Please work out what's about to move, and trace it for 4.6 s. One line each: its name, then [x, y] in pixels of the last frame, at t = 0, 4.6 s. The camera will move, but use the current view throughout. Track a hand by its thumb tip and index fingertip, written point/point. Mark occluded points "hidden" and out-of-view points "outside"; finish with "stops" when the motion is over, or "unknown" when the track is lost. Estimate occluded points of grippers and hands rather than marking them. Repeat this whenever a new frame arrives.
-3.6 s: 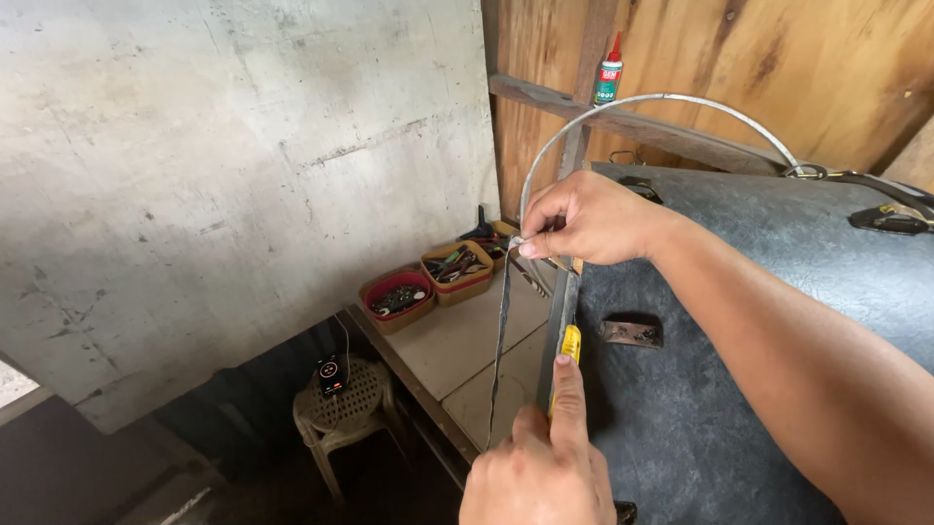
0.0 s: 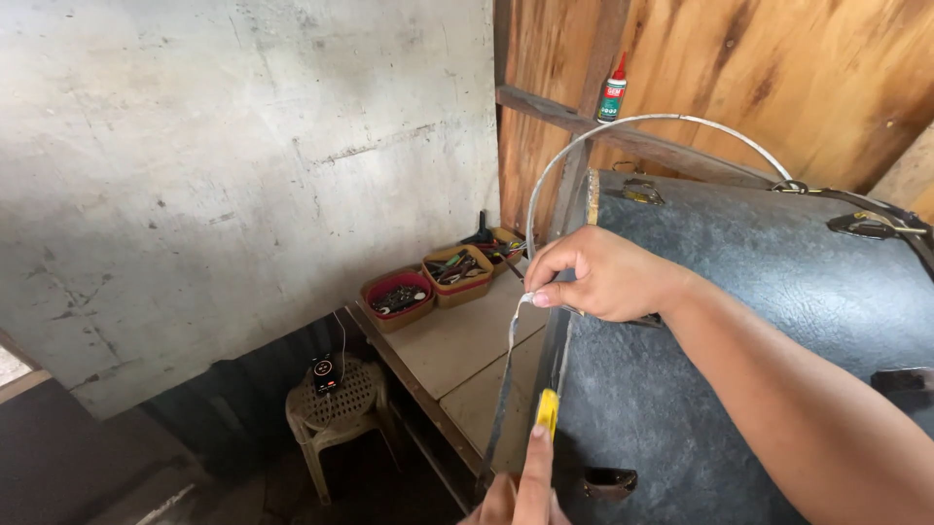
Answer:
yellow utility knife: [546, 416] [527, 507]
thin grey strip of drum wrap: [512, 343] [525, 400]
left hand: [534, 478]/[537, 426] outside/[517, 512]
right hand: [535, 300]/[535, 300] [539, 365]/[571, 367]

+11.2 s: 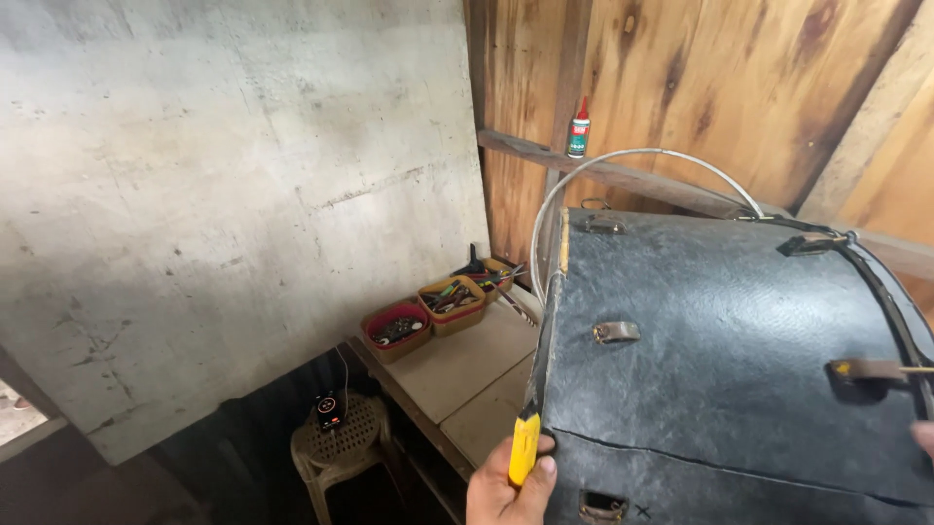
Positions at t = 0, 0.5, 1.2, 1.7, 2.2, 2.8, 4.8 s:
yellow utility knife: [524, 446] [528, 414] [534, 364] [556, 330] [560, 321] [559, 342] hidden
thin grey strip of drum wrap: [537, 365] [537, 348] [509, 301] [505, 298] [501, 301] stops

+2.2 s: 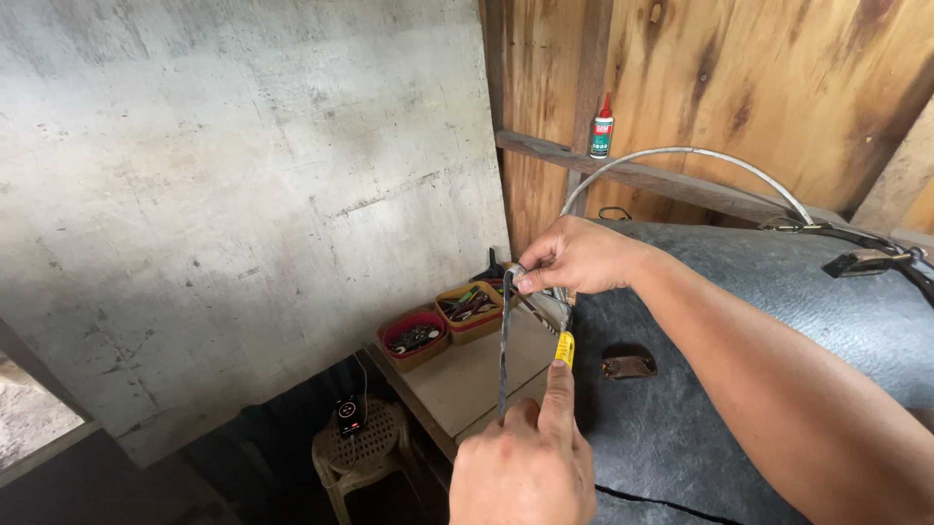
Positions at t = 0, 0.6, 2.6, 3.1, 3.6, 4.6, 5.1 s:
yellow utility knife: [563, 354] [563, 378] hidden hidden [531, 456] [562, 388] [554, 435]
left hand: [566, 424]/[556, 361] [549, 450]/[556, 390] unknown
right hand: [519, 289]/[525, 289] [517, 289]/[525, 292] [521, 291]/[518, 283] [516, 291]/[511, 280] stops

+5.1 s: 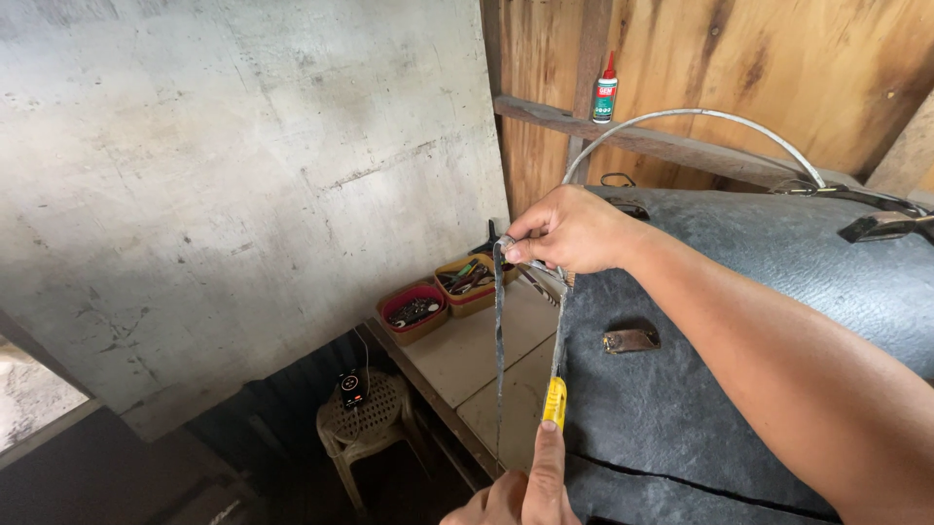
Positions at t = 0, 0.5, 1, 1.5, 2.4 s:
yellow utility knife: [555, 407] [552, 425] [551, 428] stops
thin grey strip of drum wrap: [499, 302] [486, 300] [451, 334] [530, 381] [487, 365]
left hand: [539, 457]/[541, 419] [553, 463]/[553, 425] [540, 479]/[534, 439] [535, 479]/[537, 442] [541, 504]/[532, 448]
right hand: [506, 254]/[506, 253] [493, 251]/[488, 245] [472, 262]/[476, 237] [541, 343]/[569, 331] [500, 336]/[515, 333]

